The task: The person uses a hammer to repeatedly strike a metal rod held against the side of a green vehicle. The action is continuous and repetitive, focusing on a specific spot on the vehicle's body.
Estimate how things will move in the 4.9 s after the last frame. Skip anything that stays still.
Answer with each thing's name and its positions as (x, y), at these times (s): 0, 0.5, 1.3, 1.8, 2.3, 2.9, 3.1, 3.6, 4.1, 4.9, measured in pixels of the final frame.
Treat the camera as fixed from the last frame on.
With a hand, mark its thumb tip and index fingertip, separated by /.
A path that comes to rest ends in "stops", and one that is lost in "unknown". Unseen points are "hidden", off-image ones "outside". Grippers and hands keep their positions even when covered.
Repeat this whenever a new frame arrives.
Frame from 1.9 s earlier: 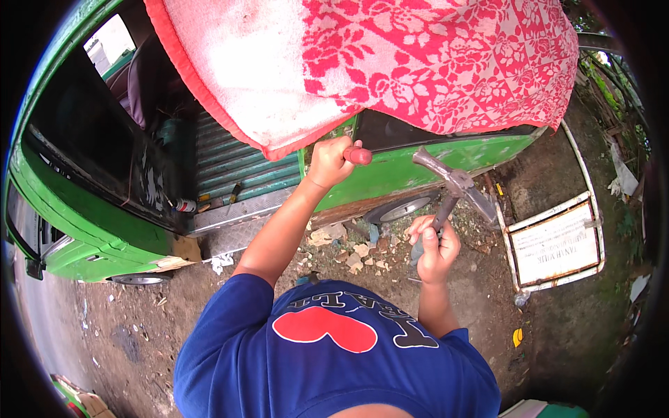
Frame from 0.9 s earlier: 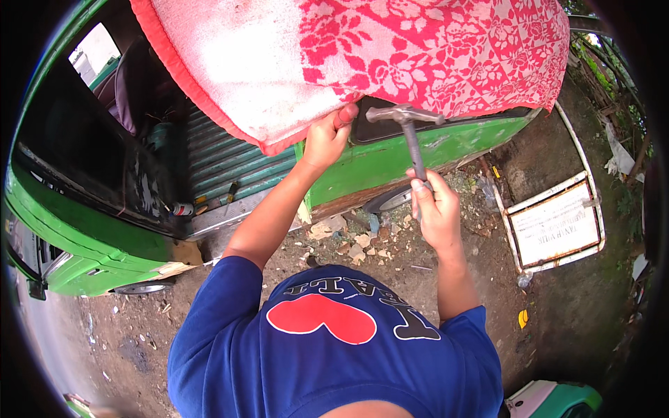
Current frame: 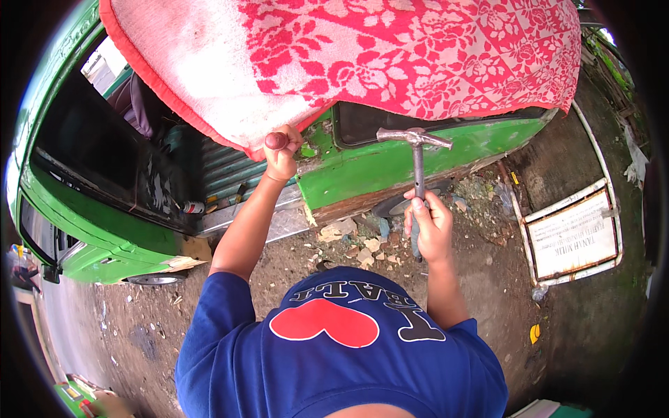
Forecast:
metal hammer with gray grip: (419, 172) (393, 178) (383, 176) (339, 175) (398, 168) (413, 188) (416, 190) (415, 192) (397, 196) (428, 192)
red-handled metal rod (chisel): (277, 141) (290, 144) (307, 144) (291, 150) (330, 180) (336, 192) (337, 193) (336, 190) (346, 153) (364, 165)
left hand: (296, 146)/(290, 146) (305, 145)/(300, 147) (315, 145)/(314, 145) (304, 140)/(309, 145) (343, 179)/(323, 174) (345, 185)/(324, 181) (345, 185)/(324, 180) (344, 184)/(323, 178) (351, 146)/(334, 151) (361, 164)/(354, 161)
right hand: (414, 200)/(404, 197) (398, 207)/(390, 201) (391, 212)/(392, 182) (370, 212)/(357, 181) (404, 205)/(405, 172) (415, 222)/(419, 192) (417, 224)/(421, 195) (416, 226)/(420, 196) (408, 229)/(409, 202) (425, 222)/(430, 195)

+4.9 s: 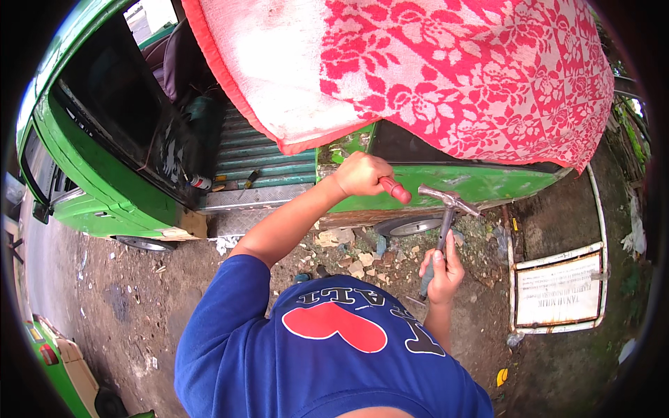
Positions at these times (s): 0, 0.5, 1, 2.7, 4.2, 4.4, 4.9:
metal hammer with gray grip: (445, 226) (450, 232) (449, 230) (440, 227) (449, 207) (473, 221) (458, 211)
red-handled metal rod (chisel): (391, 186) (390, 181) (390, 176) (383, 189) (388, 166) stops
left hand: (389, 185)/(383, 179) (388, 177)/(384, 173) (389, 174)/(385, 170) (378, 187)/(374, 183) (382, 167)/(377, 164) stops
right hand: (436, 253)/(447, 229) (435, 257)/(449, 233) (433, 254)/(446, 229) (430, 254)/(442, 229) (440, 235)/(454, 209) (443, 237)/(459, 212) (438, 237)/(453, 208)

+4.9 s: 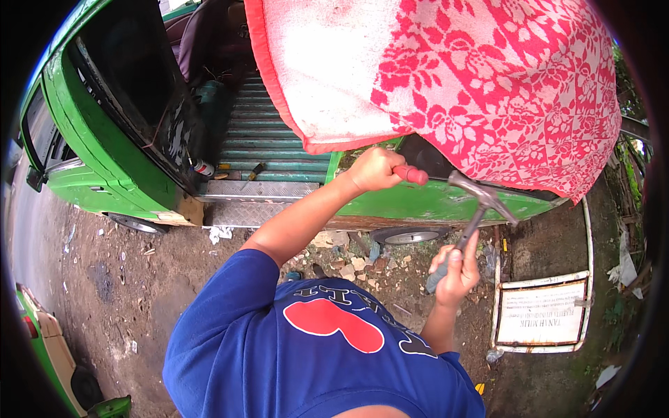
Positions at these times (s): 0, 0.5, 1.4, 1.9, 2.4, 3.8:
metal hammer with gray grip: (471, 227) (464, 214) (476, 236) (454, 252) (456, 244) (470, 240)
red-handled metal rod (chisel): (408, 173) (405, 165) (395, 190) (382, 209) (387, 203) (405, 184)
left hand: (405, 175)/(396, 173) (405, 169)/(395, 168) (395, 189)/(389, 185) (389, 197)/(373, 196) (391, 194)/(380, 189) (402, 183)/(394, 178)
right hand: (451, 249)/(467, 224) (451, 243)/(468, 218) (455, 256)/(476, 235) (438, 270)/(456, 252) (440, 264)/(456, 246) (450, 265)/(471, 244)

